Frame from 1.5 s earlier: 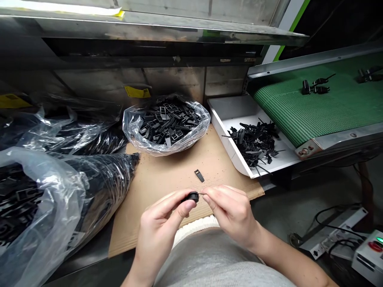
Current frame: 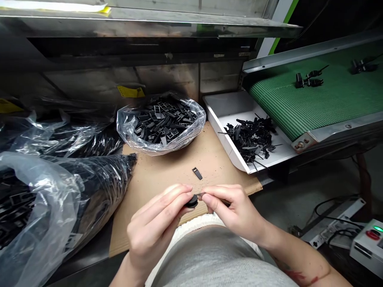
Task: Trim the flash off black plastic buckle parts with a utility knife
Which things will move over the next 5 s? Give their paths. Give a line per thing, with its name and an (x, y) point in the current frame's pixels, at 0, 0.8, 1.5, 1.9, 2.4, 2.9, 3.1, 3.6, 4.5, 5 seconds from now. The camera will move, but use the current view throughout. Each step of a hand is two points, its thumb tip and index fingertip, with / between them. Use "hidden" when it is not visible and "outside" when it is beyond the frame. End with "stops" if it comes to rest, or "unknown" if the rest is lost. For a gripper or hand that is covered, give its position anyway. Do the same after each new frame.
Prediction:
utility knife: (223, 203) (218, 209) (216, 203) (214, 200) (224, 198) (227, 200) (226, 197) (234, 177) (213, 203) (217, 205)
black plastic buckle body: (191, 202) (175, 193) hidden hidden hidden hidden hidden hidden hidden hidden
flat black buckle lever: (197, 173) (197, 173) (196, 172) (177, 183) (186, 194) (186, 196) (187, 195) (185, 199) (185, 204) (179, 194)
left hand: (185, 207)/(193, 198) (166, 204)/(175, 189) unknown
right hand: (204, 198)/(207, 214) (204, 197)/(199, 208) (194, 176)/(196, 176) (204, 197)/(193, 191) (203, 200)/(195, 189) (204, 200)/(197, 192) (204, 198)/(198, 190) (222, 172)/(214, 173) (194, 201)/(194, 210) (198, 206)/(189, 198)

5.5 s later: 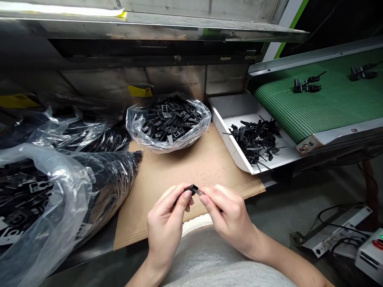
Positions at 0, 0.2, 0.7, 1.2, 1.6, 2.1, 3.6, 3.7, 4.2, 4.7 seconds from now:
utility knife: (224, 204) (225, 192) (225, 201) (227, 197) (228, 202) (232, 205) (211, 182) stops
flat black buckle lever: (191, 191) (190, 192) (193, 190) (193, 192) (195, 193) (197, 197) hidden hidden hidden hidden
large clear bag of buckle bodies: (57, 205) (57, 205) (57, 205) (57, 205) (57, 205) (57, 205) (57, 205) (57, 205) outside outside
left hand: (189, 194)/(193, 191) (189, 197)/(193, 192) (193, 193)/(197, 189) (191, 189)/(197, 191) (193, 190)/(199, 194) (197, 192)/(203, 203) outside outside outside unknown
right hand: (205, 196)/(196, 201) (212, 187)/(203, 188) (205, 195)/(199, 200) (212, 189)/(205, 196) (210, 199)/(205, 204) (214, 199)/(208, 203) (163, 199)/(165, 199) (122, 210)/(132, 214) (4, 144)/(30, 153) (65, 206)/(87, 215)

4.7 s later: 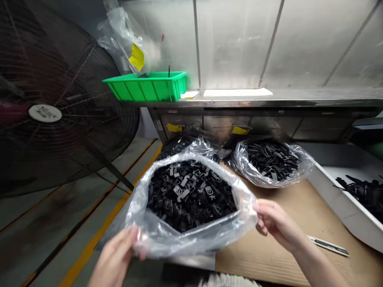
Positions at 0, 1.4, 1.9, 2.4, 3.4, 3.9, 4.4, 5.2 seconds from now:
utility knife: (328, 246) (328, 246) (328, 246) (328, 246) (328, 246) (328, 246) (328, 246) outside
large clear bag of buckle bodies: (190, 203) (277, 195) stops
black plastic molding sprue: outside outside outside (324, 207) outside hidden hidden hidden
black plastic buckle body: hidden hidden hidden (338, 224) (310, 230) (310, 227) (311, 223) (369, 249)
black plastic buckle body: hidden hidden hidden (314, 212) (296, 214) (289, 218) (282, 222) (282, 222)
flat black buckle lever: hidden hidden hidden (333, 194) hidden hidden (299, 221) (299, 221)
right hand: (253, 203)/(259, 217) (355, 195)/(350, 198) outside (330, 193)/(333, 203) outside unknown

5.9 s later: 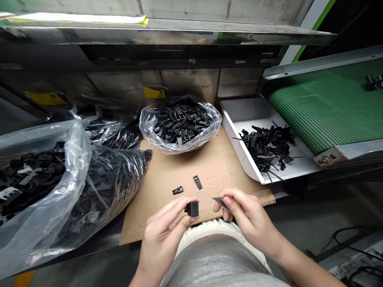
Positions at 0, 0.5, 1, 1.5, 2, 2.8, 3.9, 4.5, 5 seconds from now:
utility knife: (238, 209) (227, 211) (233, 198) (229, 202) (230, 206) (228, 206) (228, 216) (229, 212) (224, 183)
black plastic buckle body: (192, 208) (194, 206) (196, 202) (191, 199) (191, 202) (192, 202) (199, 200) (198, 202) (205, 210)
left hand: (193, 214)/(196, 202) (192, 210)/(196, 199) (196, 203)/(202, 203) (196, 203)/(197, 194) (196, 207)/(198, 197) (197, 205)/(201, 198) (206, 207)/(201, 193) (206, 208)/(202, 194) (207, 216)/(207, 201)
right hand: (224, 199)/(215, 203) (204, 211)/(206, 230) (215, 192)/(204, 189) (212, 203)/(203, 197) (211, 206)/(202, 200) (208, 202)/(203, 214) (213, 211)/(204, 208) (212, 208)/(212, 225) (207, 182)/(209, 185)

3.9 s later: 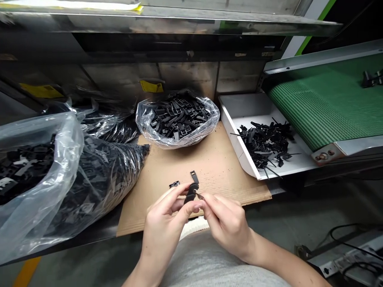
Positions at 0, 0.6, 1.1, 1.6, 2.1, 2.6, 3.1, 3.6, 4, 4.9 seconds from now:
utility knife: (220, 210) (221, 206) (217, 177) (214, 199) (224, 202) (229, 190) (221, 199) (216, 195) (221, 198) (220, 204)
black plastic buckle body: (191, 194) (190, 195) (196, 203) hidden hidden hidden hidden hidden hidden hidden
black plastic buckle body: (174, 184) (174, 184) (174, 184) (174, 184) (189, 188) (191, 203) (189, 196) (193, 195) (185, 192) (184, 201)
left hand: (197, 200)/(193, 186) (197, 201)/(194, 188) (198, 209)/(199, 194) (168, 190)/(172, 187) (186, 192)/(192, 183) (186, 205)/(193, 192) (186, 201)/(195, 189) (191, 199)/(196, 190) (186, 192)/(184, 180) (188, 207)/(189, 198)
right hand: (205, 205)/(196, 202) (204, 201)/(203, 218) (199, 176)/(202, 179) (206, 185)/(200, 189) (210, 198)/(201, 192) (217, 189)/(209, 186) (202, 192)/(199, 204) (196, 192)/(198, 195) (208, 194)/(198, 190) (202, 202)/(194, 206)

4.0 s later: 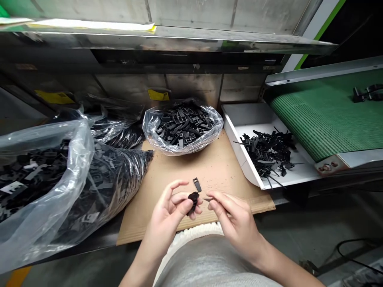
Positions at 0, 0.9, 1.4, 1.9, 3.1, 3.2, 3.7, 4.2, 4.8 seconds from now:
utility knife: (229, 208) (227, 215) (225, 227) (229, 215) (227, 212) (228, 212) (222, 211) (224, 225) (227, 208)
black plastic buckle body: (193, 202) (191, 211) (193, 217) (198, 211) (195, 215) (196, 216) (194, 212) hidden hidden
flat black buckle lever: (197, 185) (197, 185) (197, 185) (197, 185) (197, 185) (197, 185) (197, 185) (197, 185) (200, 201)
left hand: (194, 201)/(192, 189) (195, 216)/(197, 208) (192, 219)/(200, 212) (188, 216)/(200, 205) (186, 218)/(196, 210) (188, 219)/(198, 210) (195, 220)/(199, 211) (186, 185)/(181, 188) (201, 208)/(202, 197)
right hand: (215, 203)/(205, 200) (209, 212)/(201, 216) (205, 227)/(207, 245) (210, 211)/(210, 230) (207, 214)/(213, 229) (207, 214)/(209, 227) (202, 206)/(202, 205) (215, 198)/(213, 198) (210, 196)/(208, 198)

